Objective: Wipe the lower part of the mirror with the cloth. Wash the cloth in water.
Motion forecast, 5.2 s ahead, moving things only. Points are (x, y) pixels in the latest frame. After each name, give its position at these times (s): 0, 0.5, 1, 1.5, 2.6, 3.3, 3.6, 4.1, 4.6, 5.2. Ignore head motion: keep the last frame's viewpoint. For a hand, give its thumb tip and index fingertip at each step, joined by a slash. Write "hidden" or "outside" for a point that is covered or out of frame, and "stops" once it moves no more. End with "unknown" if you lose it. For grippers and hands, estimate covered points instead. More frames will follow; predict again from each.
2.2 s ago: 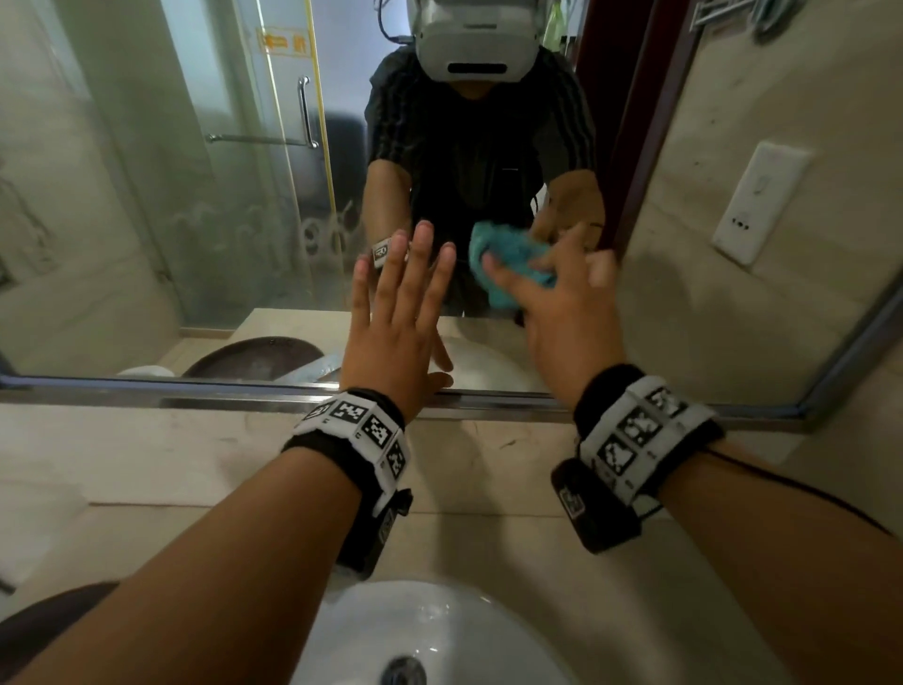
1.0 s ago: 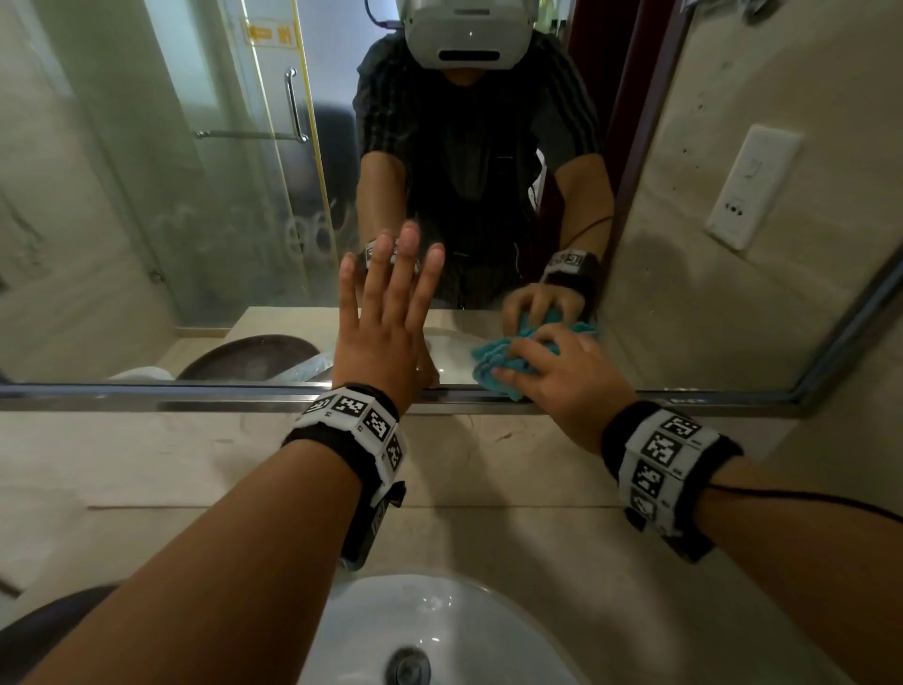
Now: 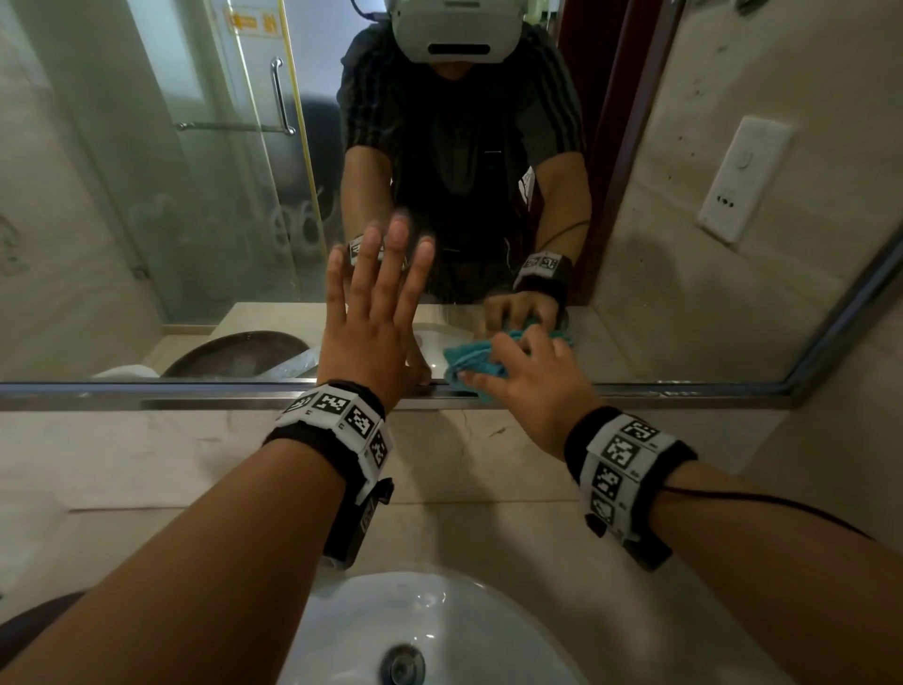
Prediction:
teal cleaning cloth: (485, 363) (474, 368) (500, 337) (519, 361) (572, 460) (532, 580) (553, 616) outside outside outside
left hand: (439, 361)/(415, 237) (445, 373)/(415, 240) (440, 378)/(416, 240) (436, 386)/(415, 242) (500, 476)/(491, 362) (439, 535)/(449, 494) (500, 543)/(491, 512) (536, 578)/(541, 536) (517, 595)/(519, 583) (372, 502)/(413, 507)
right hand: (511, 411)/(474, 370) (499, 413)/(454, 371) (508, 371)/(483, 348) (538, 384)/(505, 355) (605, 449)/(573, 419) (711, 505)/(690, 494) (656, 523)/(668, 491) (566, 588)/(574, 587) (595, 567)/(590, 609) (637, 650)/(603, 463)

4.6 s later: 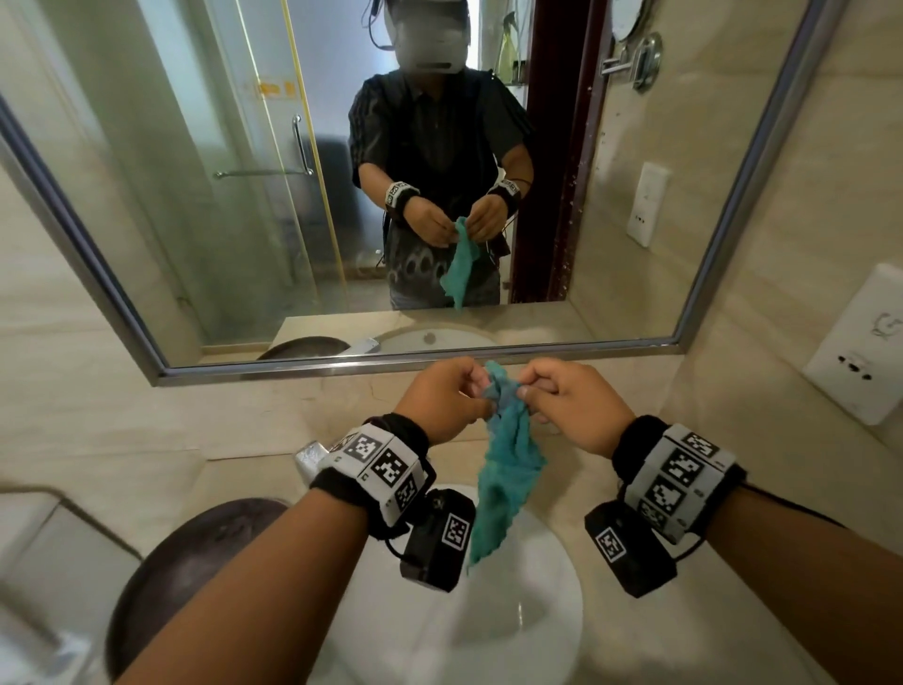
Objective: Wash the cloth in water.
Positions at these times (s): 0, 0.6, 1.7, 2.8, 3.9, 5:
teal cleaning cloth: (506, 459) (500, 444) (495, 415) (514, 424) (551, 394) (569, 334)
left hand: (492, 406)/(490, 392) (431, 375)/(448, 375) (402, 388)/(398, 377) (506, 437)/(513, 418) (533, 402)/(524, 359) (571, 340)/(563, 303)
right hand: (519, 388)/(514, 394) (541, 425)/(527, 356) (561, 364)/(560, 356) (518, 386)/(511, 408) (568, 402)/(571, 398) (573, 334)/(574, 318)

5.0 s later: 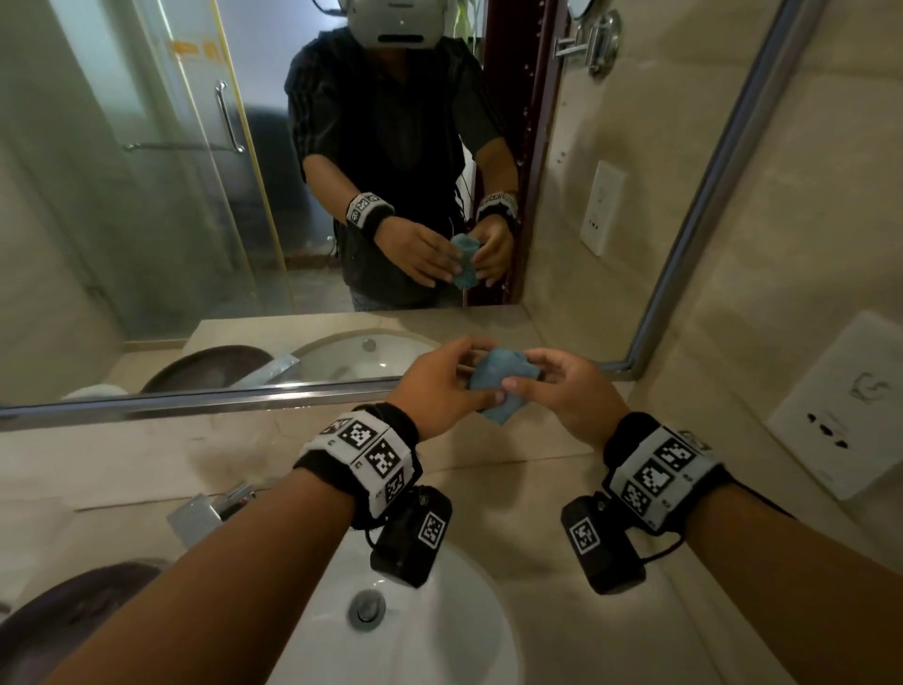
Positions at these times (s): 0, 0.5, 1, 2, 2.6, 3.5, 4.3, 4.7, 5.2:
teal cleaning cloth: (501, 380) (504, 272) (487, 296) (446, 332) (452, 349) (502, 372) (549, 361) (600, 358) (585, 359)
left hand: (503, 390)/(495, 341) (457, 377)/(453, 289) (433, 349)/(454, 289) (423, 367)/(409, 301) (405, 369)/(406, 304) (449, 357)/(454, 285) (462, 373)/(465, 297) stops
right hand: (506, 382)/(508, 360) (508, 292)/(500, 275) (481, 316)/(477, 297) (450, 355)/(439, 340) (457, 371)/(446, 345) (509, 397)/(500, 376) (546, 382)/(555, 350) (599, 367)/(621, 342) (574, 372)/(592, 344)

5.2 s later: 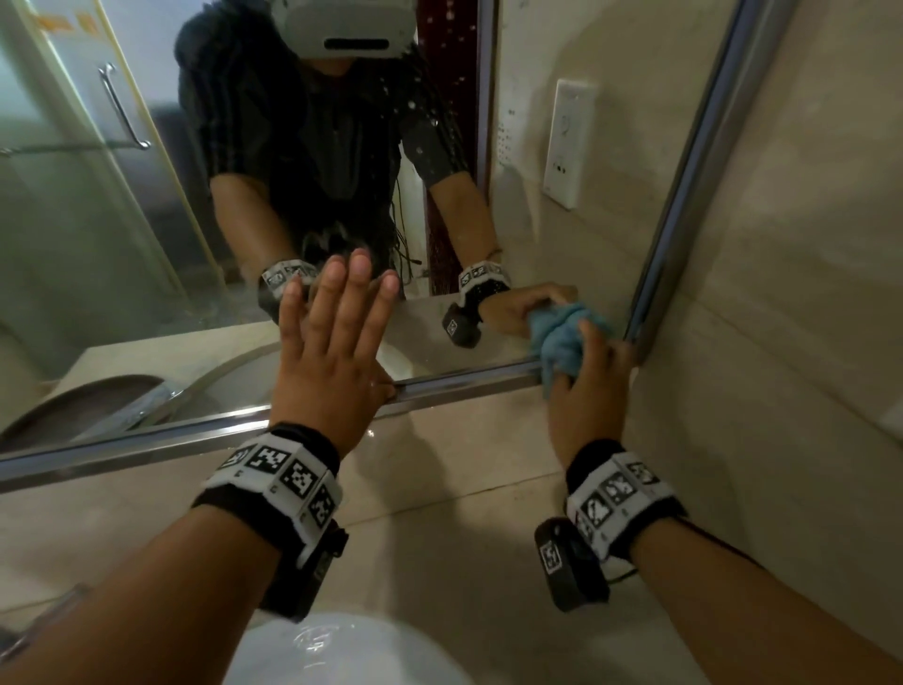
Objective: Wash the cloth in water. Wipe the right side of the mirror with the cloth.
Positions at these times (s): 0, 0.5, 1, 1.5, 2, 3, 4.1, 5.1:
teal cleaning cloth: (569, 343) (493, 349) (489, 265) (427, 211) (439, 235) (452, 345) outside outside
left hand: (390, 383)/(380, 273) (405, 367)/(405, 248) (380, 344)/(392, 246) (364, 349)/(362, 243) (370, 349)/(364, 245) (367, 350)/(364, 245) outside outside
right hand: (555, 363)/(576, 321) (494, 369)/(487, 332) (489, 281)/(480, 240) (431, 243)/(426, 198) (433, 255)/(432, 212) (443, 301)/(446, 305) outside outside

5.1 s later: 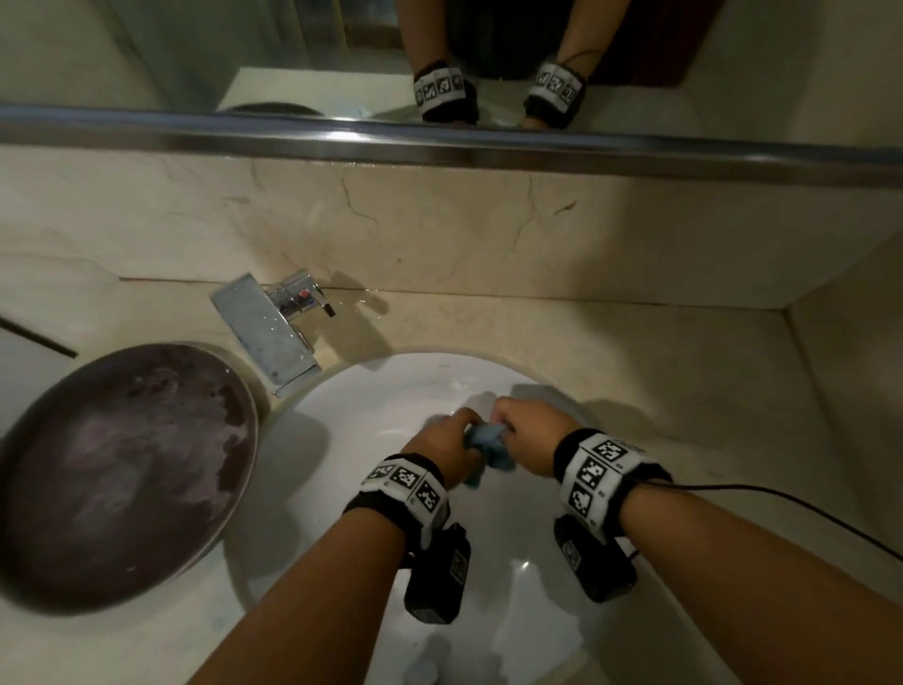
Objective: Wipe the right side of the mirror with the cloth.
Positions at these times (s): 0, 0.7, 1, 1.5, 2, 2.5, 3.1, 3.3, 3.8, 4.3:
teal cleaning cloth: (487, 445) (675, 327) (794, 277) (824, 203) outside outside outside outside outside outside
left hand: (477, 460)/(482, 427) (653, 337)/(645, 320) (753, 322)/(762, 195) (825, 192)/(838, 115) outside outside outside outside outside outside
right hand: (495, 436)/(495, 433) (727, 280)/(706, 288) (848, 220)/(823, 206) (856, 195)/(851, 145) outside unknown

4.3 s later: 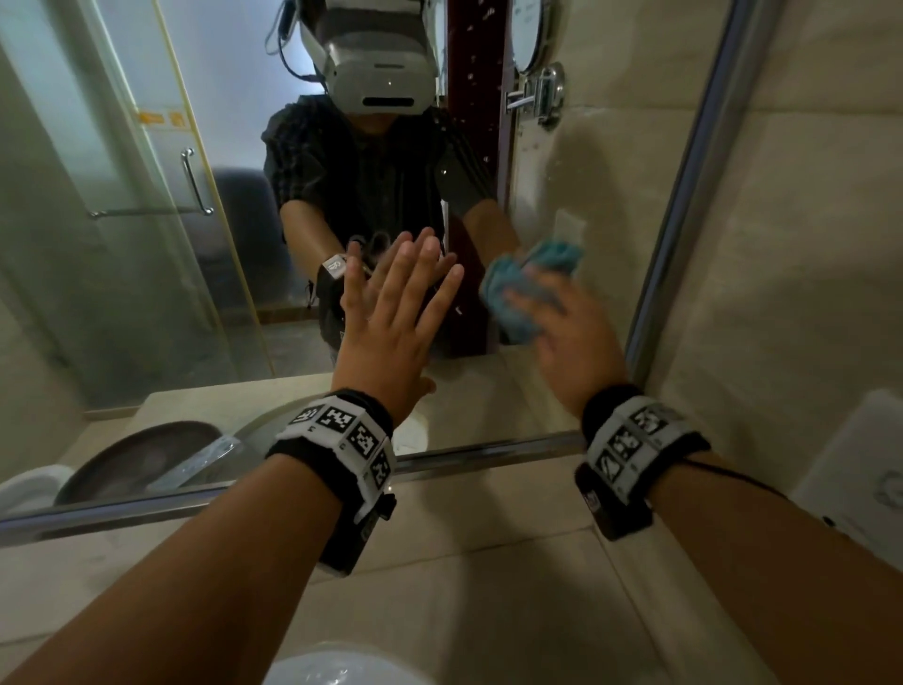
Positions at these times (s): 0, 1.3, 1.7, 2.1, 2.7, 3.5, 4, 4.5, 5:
teal cleaning cloth: (525, 290) (598, 352) (614, 251) (508, 163) (454, 223) (491, 157) (460, 226) (481, 259) (557, 221)
left hand: (433, 382)/(445, 264) (453, 388)/(448, 264) (434, 363)/(445, 250) (422, 290)/(393, 126) (421, 283)/(388, 127) (422, 278)/(392, 124) (431, 273)/(393, 123) (430, 289)/(398, 117) (434, 294)/(401, 118)
right hand: (536, 320)/(508, 287) (589, 369)/(605, 324) (611, 259)/(638, 222) (506, 177)/(512, 119) (451, 269)/(427, 210) (467, 185)/(466, 130) (458, 259)/(436, 204) (482, 296)/(447, 259) (567, 235)/(555, 186)

